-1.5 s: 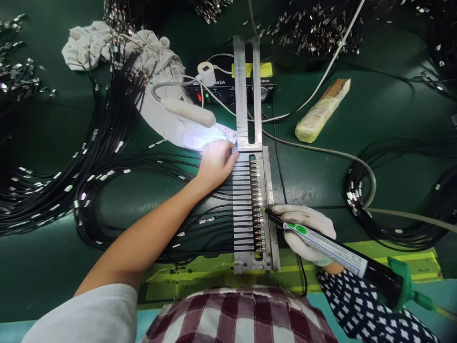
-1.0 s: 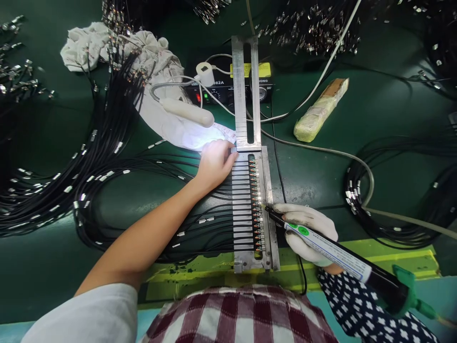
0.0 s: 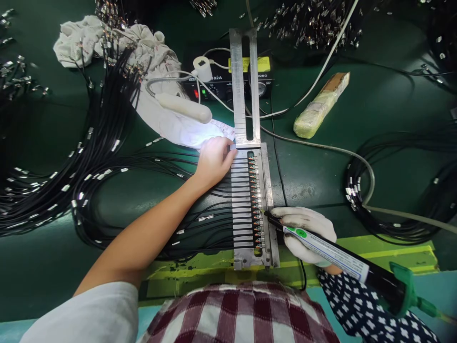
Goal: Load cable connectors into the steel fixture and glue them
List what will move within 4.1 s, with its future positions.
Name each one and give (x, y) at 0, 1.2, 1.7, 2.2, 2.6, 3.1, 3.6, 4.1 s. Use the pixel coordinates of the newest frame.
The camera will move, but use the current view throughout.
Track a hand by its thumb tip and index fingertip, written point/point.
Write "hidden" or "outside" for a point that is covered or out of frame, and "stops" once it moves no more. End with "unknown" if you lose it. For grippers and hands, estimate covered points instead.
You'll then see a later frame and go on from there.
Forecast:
black glue syringe: (341, 258) (339, 254) (345, 271) (342, 266) (344, 270) (344, 270) (341, 266) (351, 284)
right hand: (277, 235)/(274, 224) (274, 232)/(273, 220) (278, 245)/(276, 232) (276, 240)/(274, 229) (278, 241)/(275, 232) (278, 240)/(275, 232) (276, 239)/(274, 229) (280, 249)/(279, 236)

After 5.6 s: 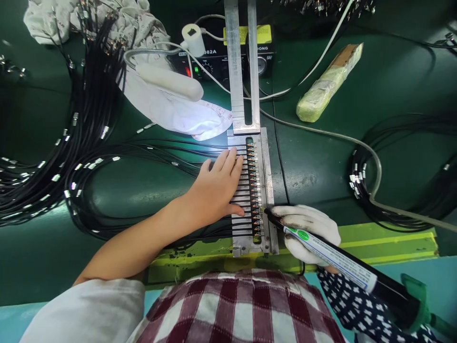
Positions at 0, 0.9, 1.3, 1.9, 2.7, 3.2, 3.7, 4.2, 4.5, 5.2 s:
black glue syringe: (347, 266) (347, 284) (347, 286) (348, 289) (353, 293) (349, 297) (351, 300) (353, 303) (348, 298) (350, 311)
right hand: (276, 236)/(276, 224) (277, 244)/(274, 237) (278, 244)/(275, 239) (279, 246)/(276, 240) (281, 250)/(279, 240) (278, 251)/(275, 246) (277, 252)/(276, 247) (280, 252)/(277, 249) (278, 250)/(275, 245) (278, 261)/(276, 253)

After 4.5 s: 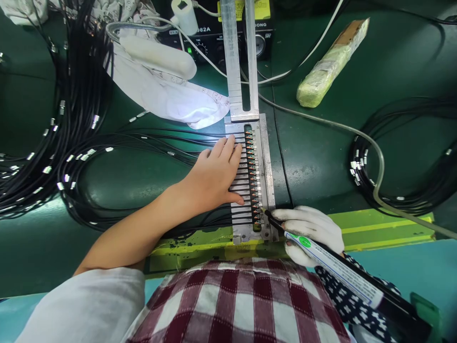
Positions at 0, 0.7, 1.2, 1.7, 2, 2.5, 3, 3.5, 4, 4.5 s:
black glue syringe: (351, 278) (352, 291) (355, 293) (354, 292) (352, 289) (356, 298) (368, 308) (354, 299) (357, 303) (358, 302)
right hand: (279, 236)/(276, 231) (279, 246)/(277, 239) (281, 248)/(278, 242) (281, 247)/(279, 242) (279, 245)/(277, 240) (281, 250)/(278, 243) (291, 258)/(283, 249) (281, 254)/(278, 247) (285, 257)/(279, 251) (285, 258)/(279, 250)

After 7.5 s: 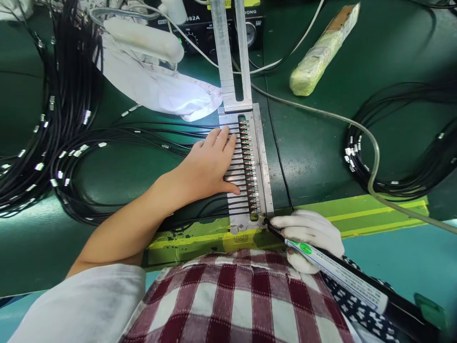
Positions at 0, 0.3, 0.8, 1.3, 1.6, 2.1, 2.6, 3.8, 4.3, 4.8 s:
black glue syringe: (355, 283) (353, 280) (353, 281) (362, 282) (426, 253) outside hidden (405, 172) (378, 74) outside
tape-wrapped cardboard sleeve: (323, 51) (323, 51) (323, 51) (323, 51) (323, 51) (354, 42) (334, 102) (279, 202) (312, 146) (345, 47)
left hand: (233, 187)/(233, 136) (232, 187)/(231, 136) (234, 187)/(231, 135) (232, 188)/(229, 135) (233, 189)/(231, 136) (319, 107)/(313, 73) (281, 133)/(314, 79) (234, 246)/(248, 181) (293, 207)/(283, 139) (220, 139)/(207, 118)
right hand: (281, 247)/(276, 238) (282, 243)/(276, 237) (280, 245)/(276, 235) (284, 242)/(280, 231) (348, 220)/(326, 210) outside outside outside/(332, 92) (306, 107)/(292, 101) (327, 24)/(340, 12)

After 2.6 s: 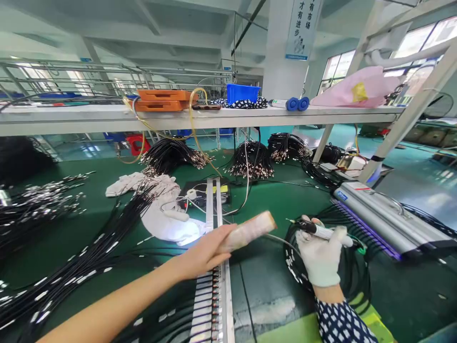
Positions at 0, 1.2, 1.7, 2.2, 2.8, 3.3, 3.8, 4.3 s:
black glue syringe: (326, 233) (251, 264) (249, 225) (249, 191) (247, 192) stops
tape-wrapped cardboard sleeve: (246, 232) (214, 303) (234, 259) (256, 205) (253, 207) stops
steel fixture with hinged lid: (213, 305) (213, 305) (213, 305) (213, 305) (213, 305) (203, 289) (212, 292) (210, 292)
left hand: (223, 251)/(232, 225) outside/(201, 288) (221, 301)/(223, 254) (194, 258)/(189, 242) (190, 260)/(187, 241) (189, 258)/(186, 241) outside (170, 328)/(176, 324)
right hand: (335, 223)/(309, 224) (266, 240)/(241, 230) (237, 235)/(234, 231) (249, 196)/(254, 192) (194, 170)/(202, 172) outside outside outside

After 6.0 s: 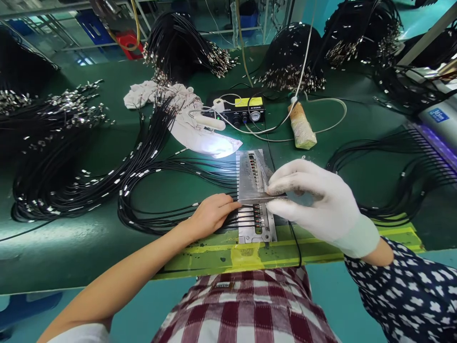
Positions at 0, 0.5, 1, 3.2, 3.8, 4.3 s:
steel fixture with hinged lid: (256, 195) (255, 195) (254, 196) (436, 165) (366, 120) (365, 116)
looped bundle of black cables: (174, 196) (174, 196) (174, 196) (319, 186) (295, 146) (294, 145)
left hand: (224, 207)/(235, 205) (222, 210)/(233, 209) (223, 213)/(232, 208) (286, 142)/(293, 152) (266, 170)/(262, 168) (265, 170)/(261, 167)
right hand: (263, 198)/(263, 196) (263, 209)/(265, 206) (260, 230)/(260, 227) outside (383, 123)/(378, 127) (394, 117)/(398, 117)

